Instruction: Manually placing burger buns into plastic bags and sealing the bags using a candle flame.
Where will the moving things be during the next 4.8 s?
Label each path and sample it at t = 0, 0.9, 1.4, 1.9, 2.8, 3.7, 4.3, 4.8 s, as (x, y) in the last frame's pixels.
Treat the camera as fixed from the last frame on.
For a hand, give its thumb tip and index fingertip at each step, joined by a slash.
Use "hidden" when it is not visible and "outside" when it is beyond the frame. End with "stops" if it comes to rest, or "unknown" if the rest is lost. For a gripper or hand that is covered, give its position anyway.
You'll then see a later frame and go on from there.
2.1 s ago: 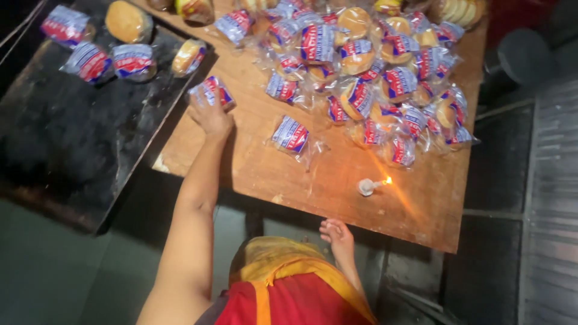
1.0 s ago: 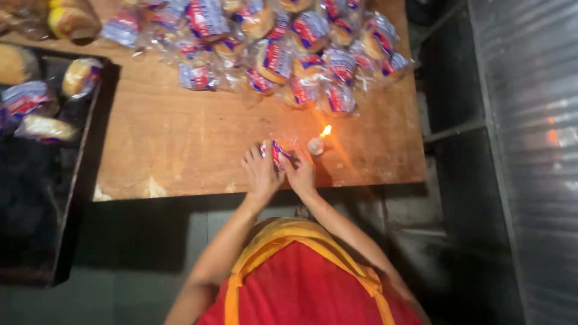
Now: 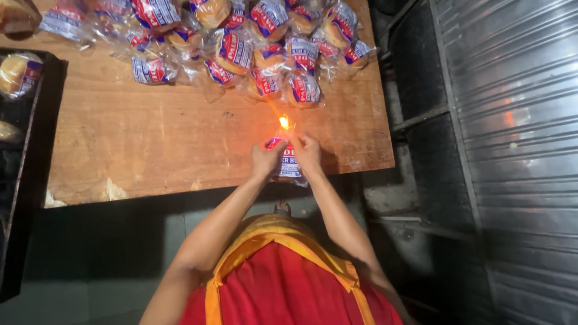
bagged burger bun: (286, 161) (287, 161) (277, 155) (227, 164) outside stops
bagged burger bun: (219, 72) (219, 72) (219, 72) (219, 72) (220, 70) (198, 107) (235, 192) (274, 196)
left hand: (286, 141)/(285, 141) (281, 136)/(280, 139) (273, 148)/(269, 150) (217, 162)/(204, 152) (196, 72)/(197, 63) (182, 116)/(180, 114) (219, 172)/(221, 163) (275, 175)/(270, 172)
right hand: (290, 135)/(287, 138) (292, 135)/(287, 139) (281, 150)/(278, 148) (231, 179)/(235, 169) (269, 201)/(267, 198) (265, 188)/(264, 185) (236, 174)/(234, 169) (279, 172)/(277, 160)

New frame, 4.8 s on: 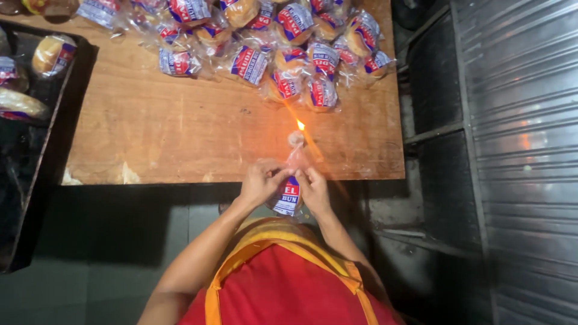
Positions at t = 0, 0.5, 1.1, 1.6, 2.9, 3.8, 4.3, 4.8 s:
bagged burger bun: (288, 194) (296, 162) (296, 161) (282, 151) outside stops
bagged burger bun: hidden hidden hidden hidden (128, 22) (250, 180) (288, 183) (296, 158)
left hand: (292, 174)/(287, 170) (296, 139)/(295, 138) (293, 138)/(293, 140) (284, 150)/(278, 157) (129, 14)/(108, 9) (230, 145)/(233, 138) (287, 172)/(293, 166) (291, 136)/(289, 140)
right hand: (296, 171)/(295, 159) (304, 134)/(299, 143) (304, 135)/(297, 139) (292, 154)/(294, 156) (268, 185)/(267, 183) (258, 159)/(260, 157) (290, 175)/(291, 160) (303, 134)/(298, 136)

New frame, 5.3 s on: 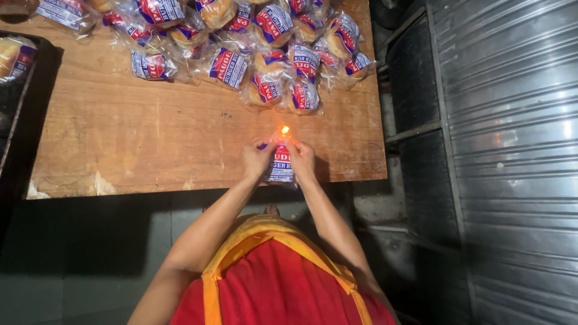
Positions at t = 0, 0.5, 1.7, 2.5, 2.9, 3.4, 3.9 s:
bagged burger bun: (282, 163) (281, 159) outside outside stops
bagged burger bun: hidden hidden hidden (175, 91) (191, 112) (257, 147) (271, 216)
bagged burger bun: (151, 65) (151, 65) (151, 65) (197, 125) (220, 167) stops
left hand: (275, 141)/(273, 143) (278, 143)/(274, 143) outside (196, 124)/(146, 117) (231, 115)/(218, 94) (248, 130)/(248, 127) (267, 207)/(270, 191)
right hand: (287, 140)/(282, 144) (291, 143)/(287, 141) (217, 178)/(217, 165) (272, 201)/(271, 196) (244, 186)/(241, 180) (266, 169)/(283, 149) (272, 198)/(268, 194)

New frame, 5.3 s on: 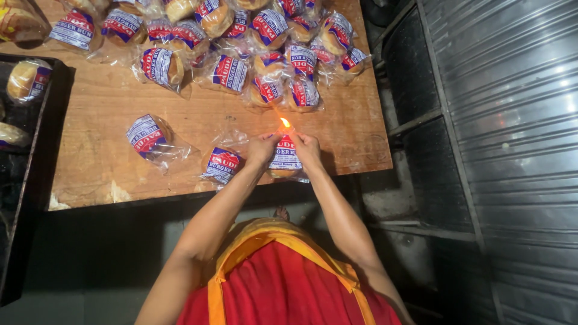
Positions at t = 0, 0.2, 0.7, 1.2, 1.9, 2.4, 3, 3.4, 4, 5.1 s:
bagged burger bun: (285, 154) (286, 154) (283, 153) (254, 160) outside stops
bagged burger bun: (148, 135) (148, 135) (148, 135) (148, 135) (150, 135) (195, 153) (278, 184) (285, 193) (290, 165) (288, 160)
left hand: (281, 133)/(284, 136) (281, 133)/(285, 135) (278, 135)/(280, 139) (259, 153)/(238, 136) (166, 148)/(149, 130) (172, 122)/(170, 121) (273, 181)/(258, 159) (281, 179)/(283, 172) (287, 140)/(288, 147) (281, 137)/(284, 138)
right hand: (291, 132)/(286, 134) (292, 130)/(286, 133) (289, 136)/(285, 138) (261, 163)/(269, 154) (260, 177)/(256, 176) (265, 183)/(263, 177) (291, 164)/(286, 167) (292, 192)/(302, 150) (298, 131)/(293, 140) (295, 129)/(288, 135)

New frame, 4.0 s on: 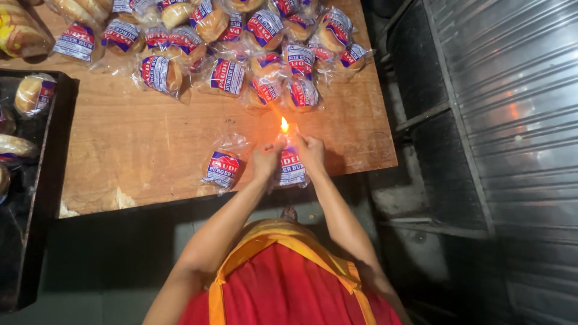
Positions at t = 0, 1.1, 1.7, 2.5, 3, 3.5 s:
bagged burger bun: (290, 166) (288, 162) (281, 152) (244, 164) (22, 163) hidden
left hand: (284, 142)/(286, 149) (278, 139)/(282, 140) (270, 145)/(270, 147) (234, 173)/(224, 149) (26, 188)/(31, 183) (242, 164)/(211, 145)
right hand: (295, 132)/(291, 141) (292, 131)/(286, 137) (288, 144)/(282, 143) (248, 177)/(256, 153) (259, 178)/(257, 171) (266, 181)/(264, 177)

